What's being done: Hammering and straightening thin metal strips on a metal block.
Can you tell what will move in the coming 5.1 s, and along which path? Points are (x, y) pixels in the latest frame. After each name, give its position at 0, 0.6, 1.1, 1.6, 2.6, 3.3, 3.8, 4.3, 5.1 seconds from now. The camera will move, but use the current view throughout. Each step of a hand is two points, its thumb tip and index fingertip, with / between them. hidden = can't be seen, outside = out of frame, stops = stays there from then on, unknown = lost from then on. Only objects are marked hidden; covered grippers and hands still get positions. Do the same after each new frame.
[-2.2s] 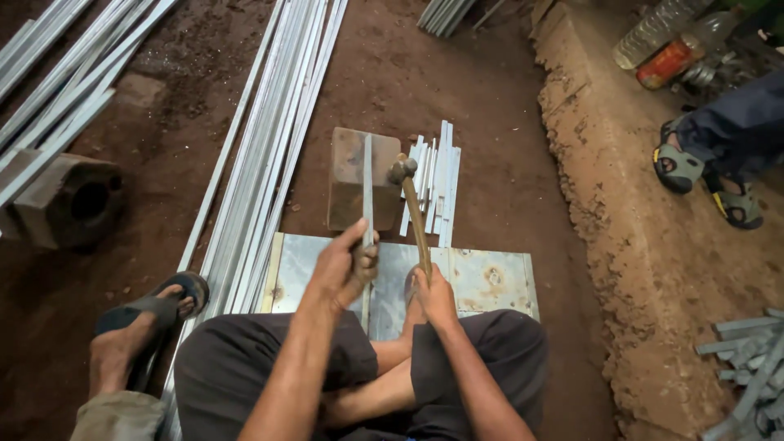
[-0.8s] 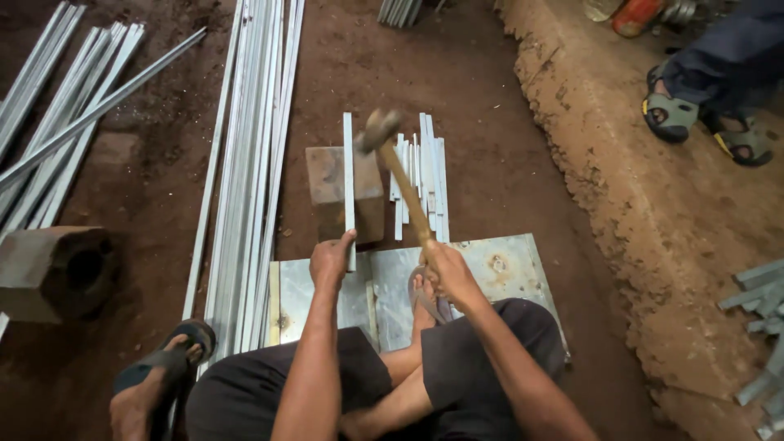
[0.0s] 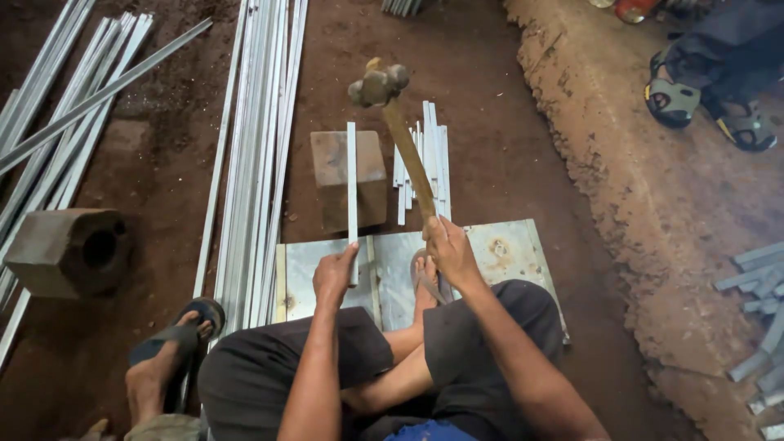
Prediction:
wooden-handled ball-peen hammer: (405, 147) (392, 184) (386, 178) (394, 190) (387, 185) (400, 141) (391, 126) (390, 169) (394, 185)
thin flat metal strip: (353, 202) (352, 217) (350, 222) (345, 197) (349, 230) (351, 247) (349, 249) (347, 250) (339, 244)
left hand: (357, 243)/(354, 268) (356, 256)/(356, 284) (354, 261)/(355, 288) (342, 225)/(357, 240) (352, 268)/(347, 280) (350, 282)/(349, 302) (347, 285)/(351, 311) (346, 288)/(352, 311) (337, 308)/(333, 312)
right hand: (435, 220)/(428, 241) (427, 224)/(428, 241) (422, 218)/(423, 233) (417, 238)/(416, 252) (422, 227)/(419, 236) (430, 202)/(424, 227) (423, 195)/(421, 220) (416, 219)/(418, 238) (423, 228)/(428, 246)

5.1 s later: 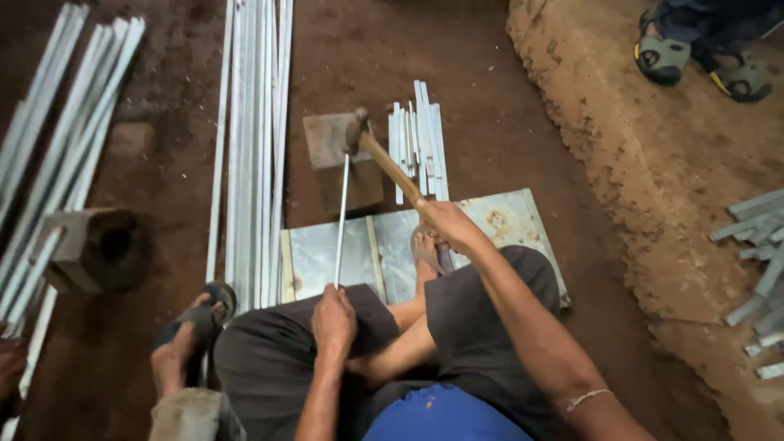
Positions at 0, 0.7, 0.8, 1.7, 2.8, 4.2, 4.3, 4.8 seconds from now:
wooden-handled ball-peen hammer: (388, 165) (382, 165) (377, 149) (400, 180) (403, 183) (403, 175) (405, 156) (392, 150)
thin flat metal strip: (341, 228) (348, 237) (347, 233) (313, 150) (368, 203) (348, 174) (348, 174) (359, 188)
left hand: (344, 289)/(340, 294) (349, 280)/(352, 299) (347, 281)/(350, 299) (269, 157)/(262, 148) (366, 238)/(385, 235) (352, 231)/(362, 231) (351, 226)/(362, 234) (355, 223)/(360, 242)
right hand: (420, 205)/(427, 222) (412, 202)/(419, 218) (417, 198)/(419, 220) (427, 225)/(428, 234) (426, 226)/(426, 233) (434, 228)/(431, 239) (442, 221)/(435, 233) (424, 204)/(431, 216)

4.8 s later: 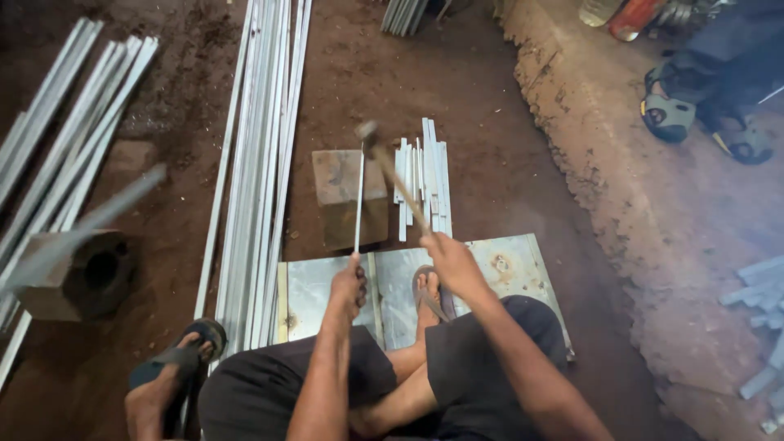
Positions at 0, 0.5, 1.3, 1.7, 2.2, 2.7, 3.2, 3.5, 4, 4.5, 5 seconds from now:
wooden-handled ball-peen hammer: (397, 181) (391, 205) (402, 203) (401, 203) (414, 163) (391, 169) (390, 180) (393, 193) (394, 192) (404, 162) (410, 196)
thin flat metal strip: (359, 214) (351, 244) (348, 234) (355, 206) (356, 236) (351, 248) (352, 258) (348, 255) (343, 261) (350, 264) (339, 265)
left hand: (351, 250)/(355, 271) (349, 274)/(354, 295) (342, 289)/(357, 297) (356, 231)/(371, 241) (361, 289)/(371, 304) (357, 300)/(364, 319) (351, 310)/(356, 330) (347, 313)/(351, 332) (336, 326)/(334, 330) (344, 320)/(345, 340) (322, 326)/(319, 345)
right hand: (425, 239)/(431, 251) (429, 246)/(430, 259) (429, 249)/(433, 266) (426, 253)/(424, 265) (445, 233)/(433, 247) (418, 222)/(421, 238) (419, 220)/(428, 236) (423, 229)/(426, 245) (422, 232)/(424, 252) (432, 223)/(432, 240) (435, 243)/(439, 259)

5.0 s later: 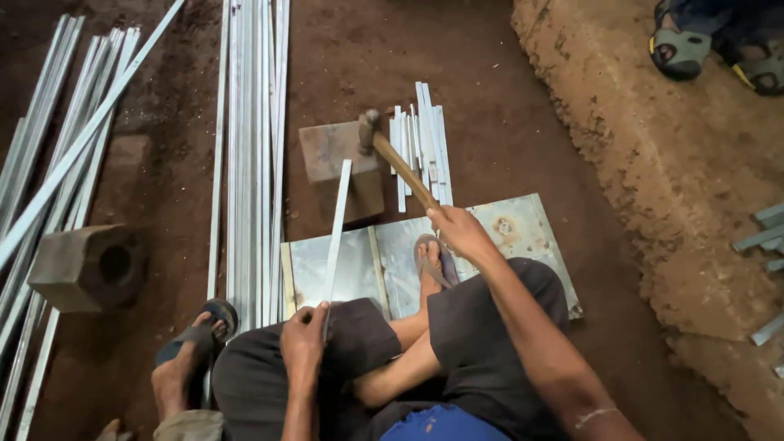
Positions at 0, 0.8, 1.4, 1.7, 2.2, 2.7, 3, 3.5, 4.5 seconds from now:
wooden-handled ball-peen hammer: (399, 167) (394, 189) (397, 183) (395, 184) (396, 183) (392, 181) (389, 182) (388, 142) (392, 175)
thin flat metal strip: (336, 243) (283, 201) (320, 88) (335, 173) (335, 175) (332, 160) (336, 161) (342, 173) (331, 176)
left hand: (324, 303)/(324, 321) (241, 233)/(229, 229) (346, 161)/(343, 169) (343, 224)/(356, 240) (335, 204)/(350, 214) (336, 183)/(349, 191) (342, 197)/(353, 205) (354, 216)/(353, 238) (334, 218)/(350, 231)
right hand: (429, 212)/(435, 228) (423, 235)/(426, 245) (423, 230)/(426, 240) (420, 230)/(423, 241) (419, 237)/(424, 232) (415, 238)/(416, 239) (418, 238)/(417, 244) (421, 206)/(411, 215) (420, 221)/(422, 226)

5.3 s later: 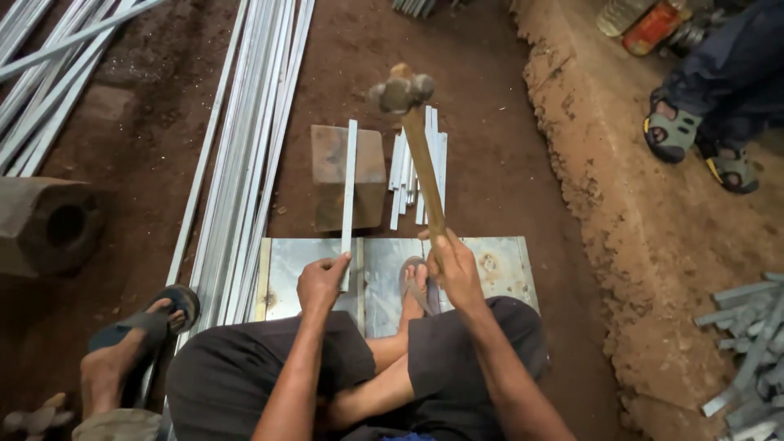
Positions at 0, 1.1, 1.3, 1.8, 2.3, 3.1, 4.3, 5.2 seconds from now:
wooden-handled ball-peen hammer: (420, 157) (413, 155) (404, 196) (394, 216) (400, 147) (404, 209) (402, 215) (449, 125)
thin flat metal strip: (349, 203) (349, 237) (349, 240) (348, 243) (349, 253) (327, 252) (353, 220) (353, 230)
left hand: (348, 254)/(344, 273) (348, 287)/(339, 311) (349, 289)/(347, 304) (347, 314)/(339, 316) (345, 303)/(340, 316) (301, 322)/(290, 312) (348, 254)/(358, 263) (348, 275)/(364, 294)
right hand: (440, 238)/(420, 243) (433, 222)/(427, 237) (415, 247)/(417, 255) (409, 267)/(409, 274) (428, 210)/(423, 228) (422, 258)/(422, 270) (415, 267)/(414, 272) (442, 211)/(434, 222)

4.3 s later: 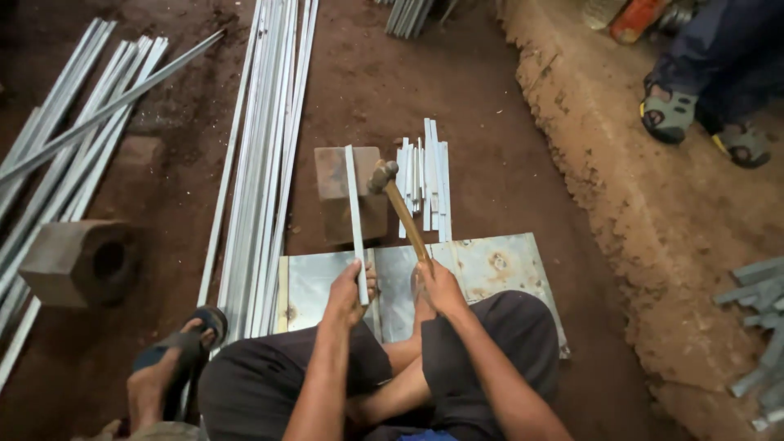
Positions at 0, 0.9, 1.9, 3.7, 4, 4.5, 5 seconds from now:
wooden-handled ball-peen hammer: (402, 214) (427, 122) (409, 346) (409, 346) (409, 346) (409, 346) (395, 374)
thin flat metal strip: (356, 224) (357, 233) (435, 302) hidden hidden hidden hidden
thin flat metal strip: hidden hidden hidden (443, 194) (442, 190) (376, 255) (353, 259)
left hand: (355, 257)/(365, 265) (356, 277)/(372, 293) (413, 389)/(417, 356) unknown
right hand: (420, 264)/(420, 269) (432, 203)/(427, 215) (432, 346)/(436, 332) (437, 246)/(449, 241) (438, 216)/(440, 218) (390, 332)/(389, 327) (402, 381)/(406, 364)

